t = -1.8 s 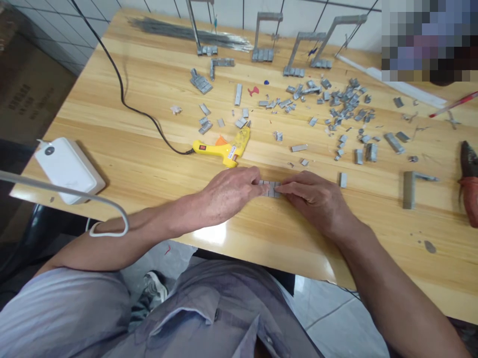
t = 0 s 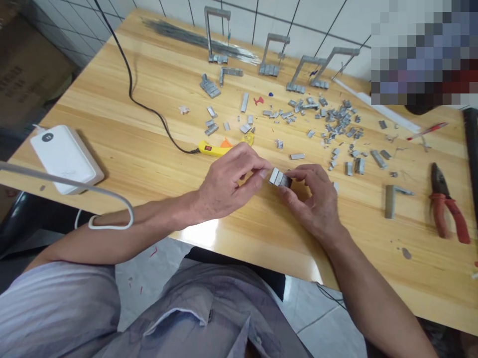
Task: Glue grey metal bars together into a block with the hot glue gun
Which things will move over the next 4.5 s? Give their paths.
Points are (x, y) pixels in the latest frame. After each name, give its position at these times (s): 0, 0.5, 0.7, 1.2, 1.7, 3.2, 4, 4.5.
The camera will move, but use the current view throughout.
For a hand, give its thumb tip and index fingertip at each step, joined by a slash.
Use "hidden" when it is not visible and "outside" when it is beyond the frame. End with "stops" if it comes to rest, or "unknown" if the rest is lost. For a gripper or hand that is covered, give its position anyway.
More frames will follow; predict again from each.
left hand: (266, 172)/(270, 174) (264, 177)/(272, 181) (266, 179)/(273, 183) (264, 178)/(269, 182) (264, 181)/(265, 182) (275, 184)/(281, 167) (282, 186)/(285, 175) (282, 179)/(284, 178)
right hand: (280, 187)/(283, 178) (286, 195)/(282, 197) (274, 212)/(278, 221) (280, 210)/(282, 212) (286, 208)/(299, 222) (284, 189)/(285, 181) (322, 169)/(327, 183) (317, 184)/(317, 182)

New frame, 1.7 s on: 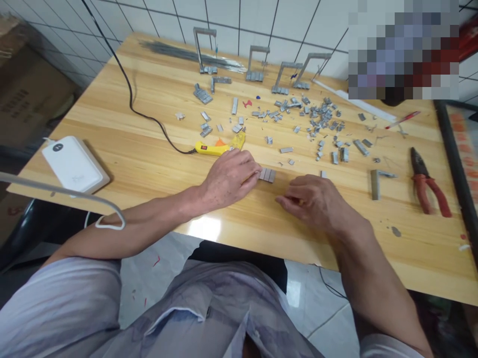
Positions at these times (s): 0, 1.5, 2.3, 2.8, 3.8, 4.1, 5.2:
flat block of grey metal bars: (266, 175) (269, 165) (275, 164) (275, 165) (277, 177) (275, 167) (277, 169)
left hand: (256, 172)/(258, 174) (265, 173)/(269, 158) (269, 171)/(272, 163) (269, 164)/(272, 166) (273, 176)/(275, 175) (271, 170)/(271, 168) (273, 175)/(272, 169)
right hand: (279, 196)/(292, 208) (274, 177)/(275, 171) (307, 157)/(314, 170) (301, 169)/(300, 166) (286, 178)/(280, 180) (297, 171)/(292, 175) (284, 170)/(287, 175)

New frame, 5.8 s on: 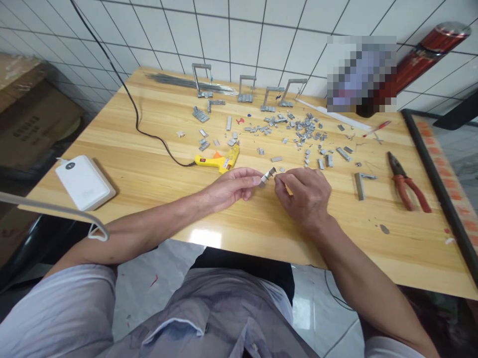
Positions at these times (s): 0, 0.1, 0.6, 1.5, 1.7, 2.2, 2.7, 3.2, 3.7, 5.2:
flat block of grey metal bars: (267, 176) (267, 174) (264, 166) (270, 180) (270, 180) (267, 174) (269, 187) (258, 191) stops
left hand: (264, 181)/(263, 177) (263, 179)/(261, 176) (259, 172)/(257, 168) (266, 184)/(266, 179) (265, 182)/(266, 179) (262, 176)/(265, 175) (266, 192)/(265, 183) (256, 197)/(262, 186) (257, 187)/(264, 182) (289, 271)/(277, 262)
right hand: (280, 175)/(279, 185) (283, 174)/(282, 182) (288, 178)/(289, 191) (274, 181)/(274, 192) (277, 186)/(275, 194) (278, 178)/(278, 184) (291, 168)/(299, 171) (290, 167)/(294, 167) (273, 178)/(273, 185) (310, 161)/(310, 158)

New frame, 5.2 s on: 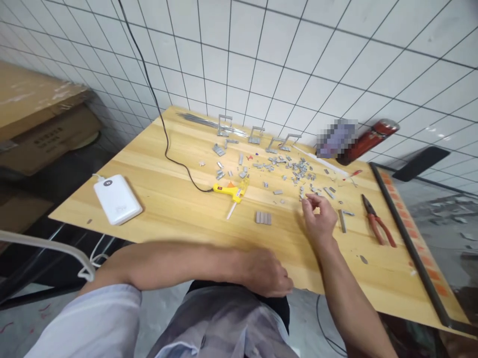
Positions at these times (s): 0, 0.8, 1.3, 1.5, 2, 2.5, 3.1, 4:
L-shaped grey metal piece: (342, 216) (342, 216) (344, 215) (341, 211) (301, 231) (298, 240) (294, 207) (269, 210)
left hand: (289, 294)/(278, 285) (283, 293)/(276, 286) (285, 290)/(273, 286) (289, 288)/(277, 287) (302, 248)/(291, 237) (305, 240)/(295, 236) (288, 213)/(284, 213) (249, 195)/(250, 199)
right hand: (305, 198)/(305, 195) (352, 215)/(352, 220) (344, 222)/(344, 226) (340, 221)/(342, 228) (299, 242)/(300, 248) (311, 259)/(318, 251) (280, 215)/(283, 211) (261, 216)/(260, 218)

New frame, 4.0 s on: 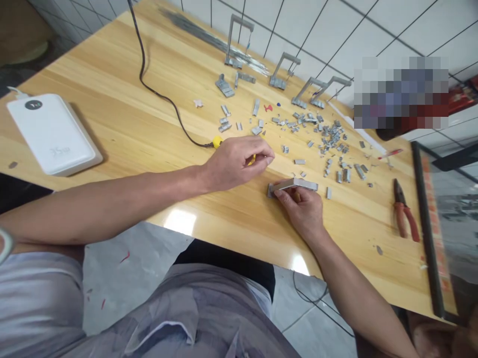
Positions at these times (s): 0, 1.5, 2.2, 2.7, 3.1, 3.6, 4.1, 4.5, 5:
left hand: (268, 158)/(267, 164) (261, 151)/(262, 155) (260, 141)/(261, 147) (271, 184)/(274, 175) (277, 189)/(274, 187) (276, 192)/(272, 190) stops
right hand: (275, 189)/(273, 192) (273, 189)/(270, 185) (273, 188)/(271, 185) (272, 189)/(269, 184) (273, 191)/(271, 185) (298, 182)/(296, 180) (297, 182)/(294, 181) stops

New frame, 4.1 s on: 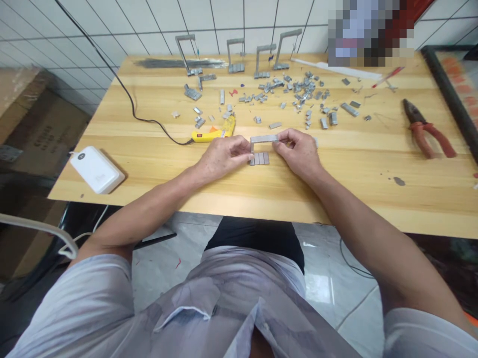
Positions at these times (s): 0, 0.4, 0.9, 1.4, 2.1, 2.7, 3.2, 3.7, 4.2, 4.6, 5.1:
L-shaped grey metal piece: (258, 139) (257, 140) (258, 140) (258, 140) (258, 138) (258, 134) (261, 131) (267, 121) (273, 109) (280, 109) (278, 108)
left hand: (253, 158)/(247, 157) (253, 158)/(246, 157) (252, 158)/(248, 156) (252, 157)/(248, 155) (252, 155)/(247, 154) (253, 152)/(250, 152) (257, 153)/(257, 155) (256, 151)/(258, 153) (236, 131)/(243, 137) (212, 142)/(221, 129) (215, 142)/(218, 133)
right hand: (275, 143)/(272, 143) (275, 144)/(272, 144) (274, 144)/(272, 146) (274, 144)/(272, 146) (263, 156)/(259, 153) (254, 158)/(255, 148) (255, 152)/(252, 151) (255, 138)/(257, 134) (256, 131)/(258, 127) (267, 126)/(269, 130) (266, 127)/(268, 134)

